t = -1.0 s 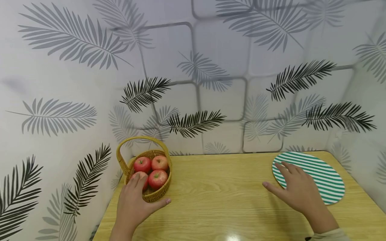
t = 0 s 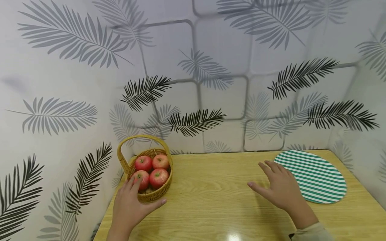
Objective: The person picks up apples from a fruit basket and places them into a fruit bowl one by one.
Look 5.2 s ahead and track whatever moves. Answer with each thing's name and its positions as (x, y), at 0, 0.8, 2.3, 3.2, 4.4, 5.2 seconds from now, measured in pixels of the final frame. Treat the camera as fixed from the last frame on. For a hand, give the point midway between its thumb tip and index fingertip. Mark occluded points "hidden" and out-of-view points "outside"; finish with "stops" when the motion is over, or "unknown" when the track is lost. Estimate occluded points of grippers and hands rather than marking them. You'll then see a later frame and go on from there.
left hand: (157, 181) (153, 186) (148, 183) (149, 180) stops
right hand: (250, 168) (236, 166) (203, 170) (183, 179) (163, 179) (160, 178)

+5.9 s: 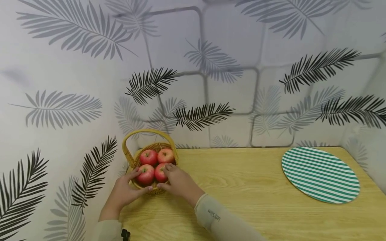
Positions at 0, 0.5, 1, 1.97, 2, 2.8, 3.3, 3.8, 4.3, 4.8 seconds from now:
wicker basket of red apples: (156, 165) (157, 166) (159, 167) (168, 170) (168, 170) (178, 173) (184, 176) (191, 179) (196, 182) (200, 185)
left hand: (151, 174) (153, 175) (156, 176) (165, 179) (165, 179) (176, 183) (182, 186) (188, 190) (192, 193) (196, 196)
right hand: (164, 172) (166, 173) (168, 174) (178, 177) (178, 177) (190, 181) (196, 184) (202, 189) (207, 192) (211, 196)

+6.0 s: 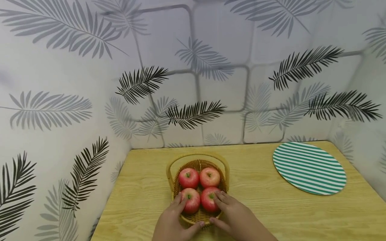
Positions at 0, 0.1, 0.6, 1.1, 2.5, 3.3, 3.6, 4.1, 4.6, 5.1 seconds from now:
left hand: (196, 202) (196, 202) (195, 201) (199, 198) (235, 199) (250, 194) (256, 191) (266, 187) (275, 184) (284, 180)
right hand: (211, 201) (210, 200) (213, 199) (223, 194) (261, 176) (277, 174) (282, 173) (292, 173) (296, 171) (300, 170)

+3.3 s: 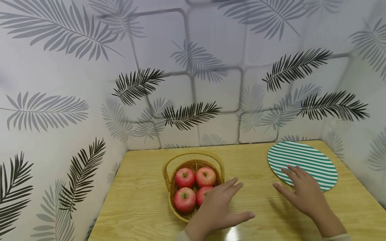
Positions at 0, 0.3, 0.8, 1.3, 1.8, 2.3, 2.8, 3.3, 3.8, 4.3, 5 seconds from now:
left hand: (245, 192) (250, 189) (260, 185) (269, 182) (277, 178) (283, 174) (281, 170) (281, 171) (282, 172) (280, 172) (280, 174)
right hand: (271, 172) (276, 171) (286, 172) (290, 169) (293, 169) (296, 169) (298, 169) (299, 171) stops

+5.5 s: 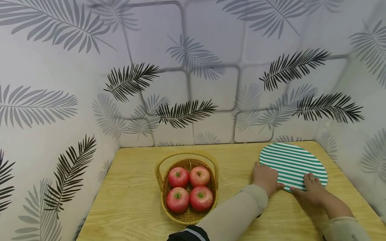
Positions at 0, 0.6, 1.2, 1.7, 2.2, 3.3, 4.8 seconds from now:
green and white striped plate: (293, 168) (293, 168) (291, 170) (286, 172) (281, 173) (271, 178) (263, 185)
left hand: (273, 178) (271, 176) (268, 177) (265, 179) (260, 181) (253, 188) (246, 196)
right hand: (291, 175) (291, 176) (288, 178) (284, 180) (279, 182) (271, 187) (263, 195)

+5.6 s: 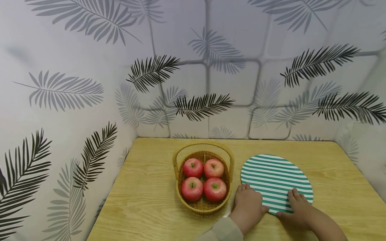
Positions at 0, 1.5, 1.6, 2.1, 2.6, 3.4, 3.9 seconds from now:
left hand: (258, 195) (256, 207) (258, 208) (255, 199) (229, 189) (196, 187) (191, 191)
right hand: (276, 195) (272, 196) (270, 194) (260, 188) (253, 185) (243, 185) (234, 185)

